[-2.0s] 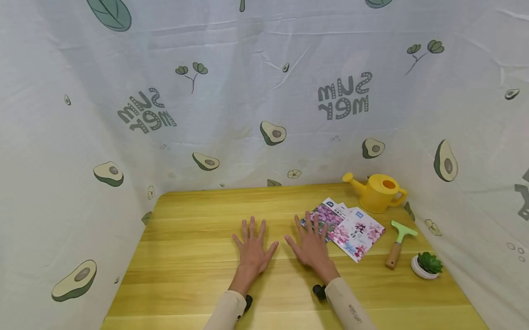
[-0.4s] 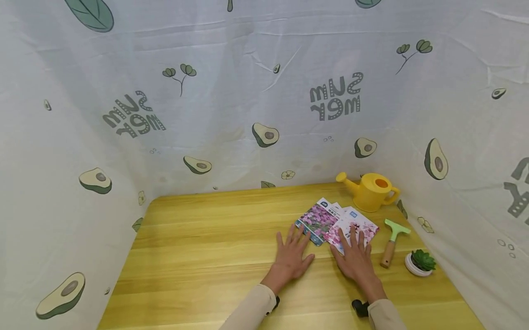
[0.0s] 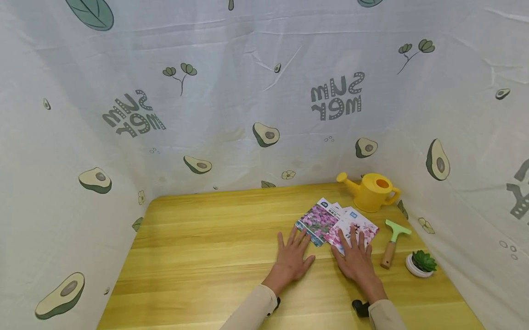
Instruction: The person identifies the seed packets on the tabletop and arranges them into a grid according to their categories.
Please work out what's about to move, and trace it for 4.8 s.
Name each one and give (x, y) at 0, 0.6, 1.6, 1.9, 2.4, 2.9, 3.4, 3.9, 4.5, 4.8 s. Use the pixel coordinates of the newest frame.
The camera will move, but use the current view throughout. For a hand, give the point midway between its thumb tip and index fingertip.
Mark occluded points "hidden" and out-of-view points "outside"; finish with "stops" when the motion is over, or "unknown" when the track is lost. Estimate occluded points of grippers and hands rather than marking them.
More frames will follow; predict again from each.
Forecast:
purple flower seed packet: (317, 220) (316, 222) (299, 223) (292, 224) (279, 224) (270, 225) (259, 227) (252, 227) (249, 228) (247, 228)
left hand: (323, 247) (321, 249) (307, 252) (303, 252) (296, 254) (287, 255) (277, 256) (269, 256) (266, 257) (264, 258)

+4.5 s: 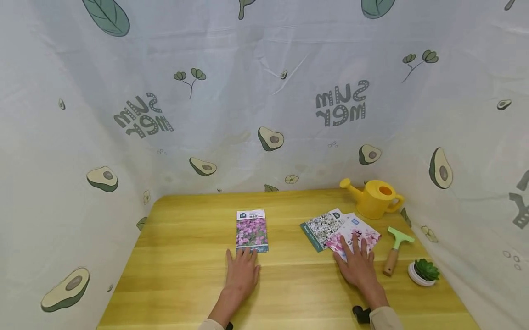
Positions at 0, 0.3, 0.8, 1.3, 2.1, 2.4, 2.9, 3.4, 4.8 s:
pink blossom seed packet: (353, 238) (353, 238) (353, 238) (353, 238) (348, 238) (343, 238) (335, 238) (319, 237) (298, 233)

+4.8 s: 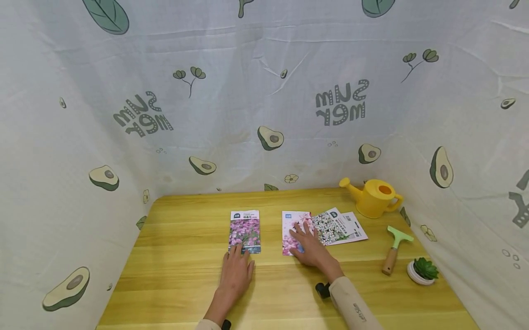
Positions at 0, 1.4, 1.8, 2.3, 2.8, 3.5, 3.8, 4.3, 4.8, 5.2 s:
pink blossom seed packet: (298, 233) (283, 230) stops
left hand: (260, 260) (261, 258) (261, 259) (261, 257) (262, 252) (266, 249) (291, 249) (326, 256) (331, 263) (334, 263)
right hand: (301, 242) (286, 239) (284, 239) (284, 239) (285, 240) (300, 230) (333, 229) (352, 234) (355, 232) (357, 231)

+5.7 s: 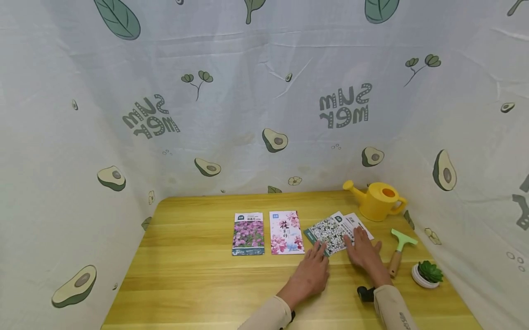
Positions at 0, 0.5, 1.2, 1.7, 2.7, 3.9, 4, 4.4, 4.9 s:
white flower seed packet: (329, 234) (330, 237) (331, 240) (331, 246) (331, 254) (318, 269) (316, 270) (310, 273) (307, 283)
left hand: (339, 267) (342, 272) (347, 278) (349, 280) (344, 275) (330, 295) (328, 296) (322, 302) (319, 311)

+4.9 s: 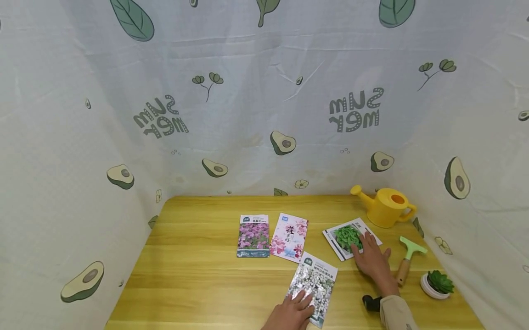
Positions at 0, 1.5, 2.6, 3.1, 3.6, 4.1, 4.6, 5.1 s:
white flower seed packet: (312, 288) (303, 297) (292, 303) (287, 301) (280, 299) (273, 297) (267, 296) (260, 295)
left hand: (324, 318) (328, 309) (320, 310) (312, 308) (305, 304) unknown

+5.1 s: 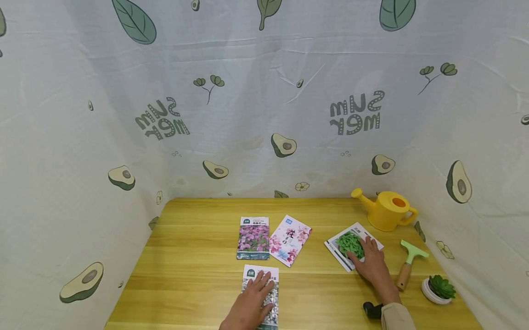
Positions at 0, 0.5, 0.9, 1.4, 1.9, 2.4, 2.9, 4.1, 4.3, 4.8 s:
green vegetable seed packet: (353, 245) (353, 247) (353, 248) (352, 250) (348, 256) (343, 261) (338, 266) (335, 269) stops
left hand: (285, 297) (280, 292) stops
right hand: (366, 248) (366, 249) (366, 251) (366, 253) (361, 258) (353, 263) (348, 268) (313, 249) stops

